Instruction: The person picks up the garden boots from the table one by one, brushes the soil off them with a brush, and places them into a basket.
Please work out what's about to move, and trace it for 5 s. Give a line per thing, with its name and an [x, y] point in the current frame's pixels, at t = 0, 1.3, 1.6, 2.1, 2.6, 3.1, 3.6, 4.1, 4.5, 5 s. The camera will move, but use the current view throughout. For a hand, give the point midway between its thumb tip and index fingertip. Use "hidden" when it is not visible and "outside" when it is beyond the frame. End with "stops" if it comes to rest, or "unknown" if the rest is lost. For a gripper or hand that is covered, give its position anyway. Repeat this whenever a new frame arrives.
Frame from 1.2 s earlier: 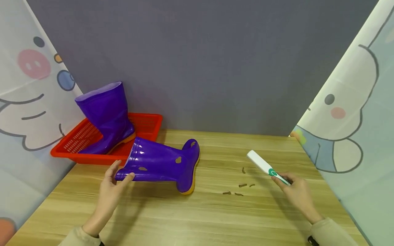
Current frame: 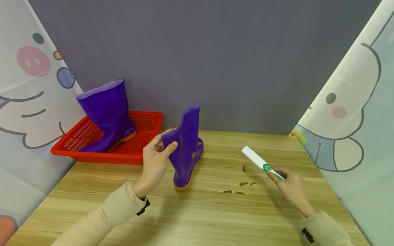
purple rubber boot: [186, 148] [198, 146] [196, 145] stops
white and green brush: [262, 163] [258, 161] [254, 160] [250, 159] [248, 152] [213, 141] [202, 140] [205, 147] [207, 141] [200, 146]
left hand: [173, 136] [174, 123] [169, 127] [172, 129] [166, 132] stops
right hand: [273, 174] [268, 171] [264, 171] [261, 170] [257, 164] [221, 153] [209, 152] [211, 159] [213, 155] [206, 159]

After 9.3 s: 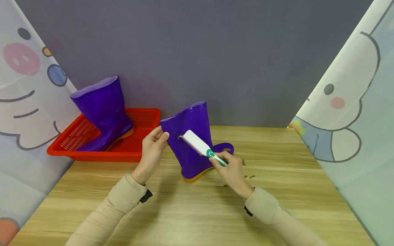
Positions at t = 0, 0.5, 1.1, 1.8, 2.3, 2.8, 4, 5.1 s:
white and green brush: [204, 148] [205, 142] [207, 149] [206, 150] [200, 148] [211, 147] [225, 151] [216, 157]
left hand: [166, 128] [166, 128] [165, 129] [163, 128] [164, 128] [164, 127] [169, 131] [171, 143]
right hand: [211, 161] [212, 156] [214, 161] [214, 163] [208, 160] [218, 161] [232, 164] [224, 169]

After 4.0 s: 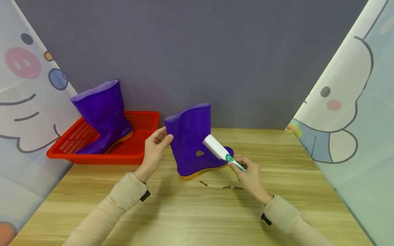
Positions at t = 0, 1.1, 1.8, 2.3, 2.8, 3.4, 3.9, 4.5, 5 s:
white and green brush: [224, 152] [215, 158] [214, 155] [213, 157] [218, 157] [214, 158] [215, 154] [212, 159] [216, 160]
left hand: [169, 132] [171, 144] stops
right hand: [231, 165] [223, 170] [223, 168] [222, 169] [227, 168] [222, 170] [223, 167] [220, 170] [225, 172]

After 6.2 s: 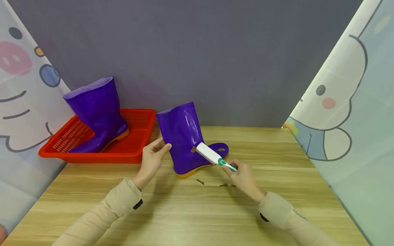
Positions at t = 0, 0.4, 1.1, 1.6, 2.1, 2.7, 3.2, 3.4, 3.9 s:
white and green brush: [216, 158] [208, 155] [216, 158] [210, 155] [214, 159] [212, 155] [215, 160] [218, 158] [212, 157]
right hand: [224, 170] [216, 168] [225, 170] [217, 167] [223, 172] [219, 168] [224, 173] [226, 171] [219, 170]

